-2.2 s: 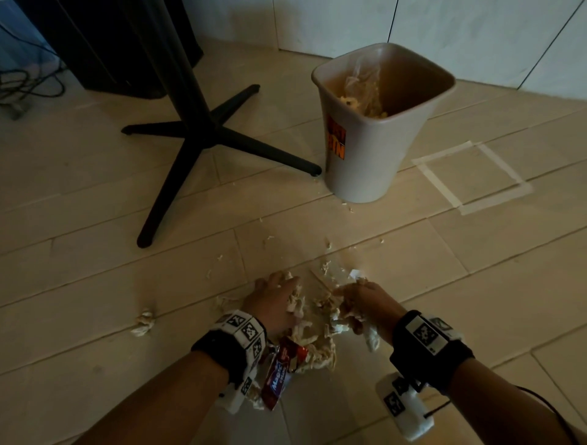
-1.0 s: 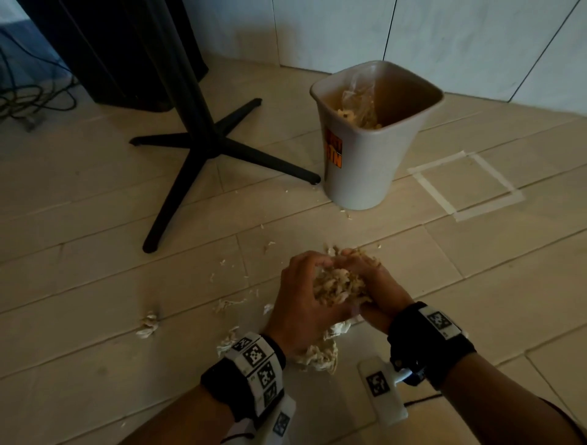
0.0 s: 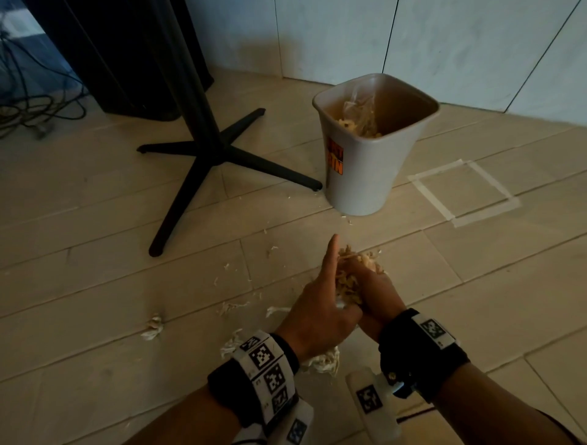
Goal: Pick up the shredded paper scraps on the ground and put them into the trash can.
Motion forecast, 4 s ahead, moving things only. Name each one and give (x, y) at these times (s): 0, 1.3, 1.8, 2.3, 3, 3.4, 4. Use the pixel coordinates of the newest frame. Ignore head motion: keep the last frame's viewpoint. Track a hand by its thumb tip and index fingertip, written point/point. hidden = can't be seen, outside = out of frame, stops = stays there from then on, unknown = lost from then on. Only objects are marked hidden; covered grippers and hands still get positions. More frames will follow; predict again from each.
bunch of shredded paper: (354, 273) (374, 241) (390, 93) (359, 123) stops
shredded paper clump with red wrapper: (323, 362) (323, 362) (323, 362) (323, 362) (323, 362) (317, 306) (313, 332)
left hand: (358, 304)/(342, 231) (331, 277)/(337, 259) (292, 273)/(298, 262) (258, 260)/(260, 243) (333, 272)/(338, 254) (326, 335)/(332, 293) (314, 336)/(318, 330)
right hand: (338, 263)/(332, 264) (361, 201)/(360, 217) (372, 42)/(378, 62) (361, 61)/(384, 55) (341, 282)/(347, 266) (319, 348)/(329, 301) (325, 329)/(321, 323)

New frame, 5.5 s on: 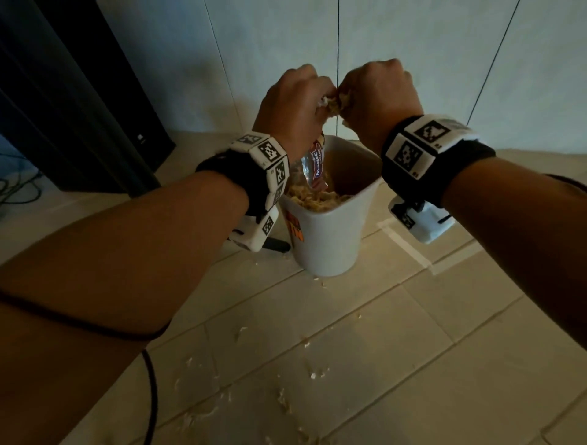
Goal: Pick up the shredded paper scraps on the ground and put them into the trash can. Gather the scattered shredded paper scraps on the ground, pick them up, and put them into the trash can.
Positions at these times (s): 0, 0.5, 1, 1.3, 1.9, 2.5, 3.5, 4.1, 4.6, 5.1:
shredded paper clump with red wrapper: (328, 115) (323, 177) (303, 190) stops
left hand: (328, 100)/(332, 96) (327, 183)/(328, 160) (241, 231)/(252, 203) (227, 335)/(229, 304) outside/(267, 404) (255, 408)/(246, 371) (285, 395)/(277, 358) (236, 429)/(215, 399) (134, 442)/(110, 427) outside/(222, 421)
right hand: (352, 99)/(342, 94) (329, 193)/(319, 151) (306, 228)/(295, 211) (291, 335)/(279, 321) (274, 430)/(285, 419) (288, 403)/(294, 371) (332, 329)/(342, 304) (291, 394)/(297, 365) (317, 438)/(316, 400) outside/(303, 417)

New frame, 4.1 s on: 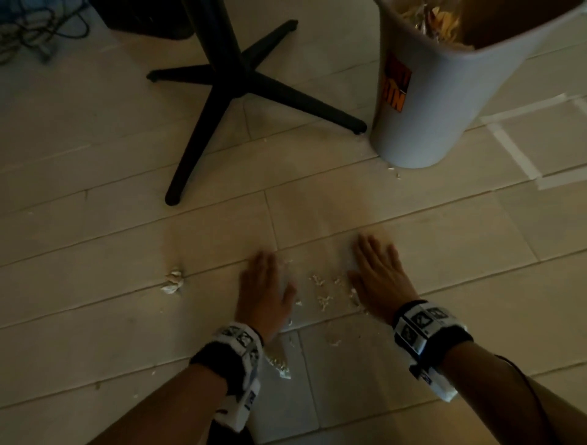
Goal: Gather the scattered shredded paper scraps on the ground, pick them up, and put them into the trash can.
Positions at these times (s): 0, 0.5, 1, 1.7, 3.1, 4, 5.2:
small pile of paper shreds: (323, 292) (323, 292) (305, 306) (319, 299) (326, 305) (347, 304) (404, 149)
left hand: (293, 282)/(273, 256) (203, 271)/(182, 256) (286, 305)/(282, 273) (253, 327)/(251, 308) (298, 309)/(326, 281) (350, 321)/(340, 273) (419, 140)/(423, 132)
right hand: (351, 265)/(356, 246) (371, 305)/(373, 277) (362, 326)/(360, 287) (376, 308)/(369, 300) (362, 297)/(355, 262) (372, 298)/(355, 283) (384, 337)/(365, 311)

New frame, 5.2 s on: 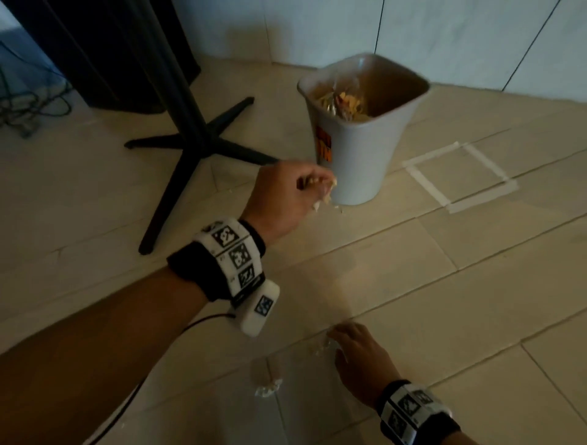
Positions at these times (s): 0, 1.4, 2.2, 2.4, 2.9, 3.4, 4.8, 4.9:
pinch of fine paper crumbs: hidden (313, 350) (297, 356) (305, 344) (306, 348) (318, 349) (315, 356) (315, 355)
left hand: (328, 182)/(331, 177) (259, 288)/(258, 263) (285, 359)/(286, 347) (286, 330)/(287, 317) (295, 330)/(300, 330) (307, 354)/(316, 335) (304, 335)/(311, 332) (306, 337)/(313, 333)
right hand: (340, 348)/(323, 328) (333, 325)/(329, 304) (314, 351)/(303, 339) (325, 330)/(314, 318) (321, 337)/(306, 323) (335, 362)/(322, 338) (333, 337)/(322, 332) (333, 335)/(322, 328)

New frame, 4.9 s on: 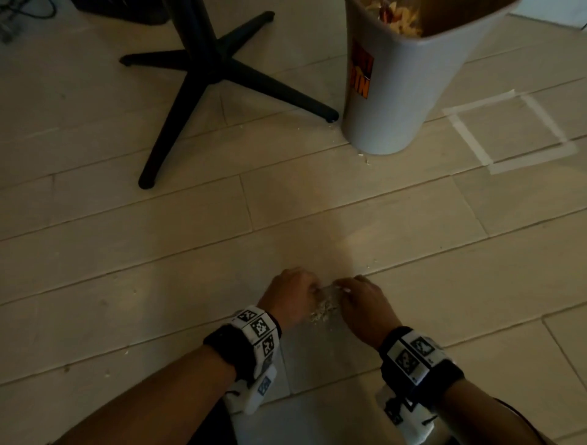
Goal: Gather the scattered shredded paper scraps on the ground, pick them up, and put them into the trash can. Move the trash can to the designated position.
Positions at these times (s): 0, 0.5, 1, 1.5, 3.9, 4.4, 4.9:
left hand: (316, 291)/(322, 288) (299, 293)/(304, 275) (322, 299)/(323, 288) (332, 328)/(338, 319) (331, 116)/(339, 95) (258, 295)/(265, 265) (259, 288)/(255, 266)
right hand: (344, 292)/(332, 284) (359, 287)/(354, 271) (357, 294)/(344, 285) (360, 320)/(356, 291) (373, 290)/(363, 286) (407, 151)/(412, 128) (440, 13)/(483, 24)

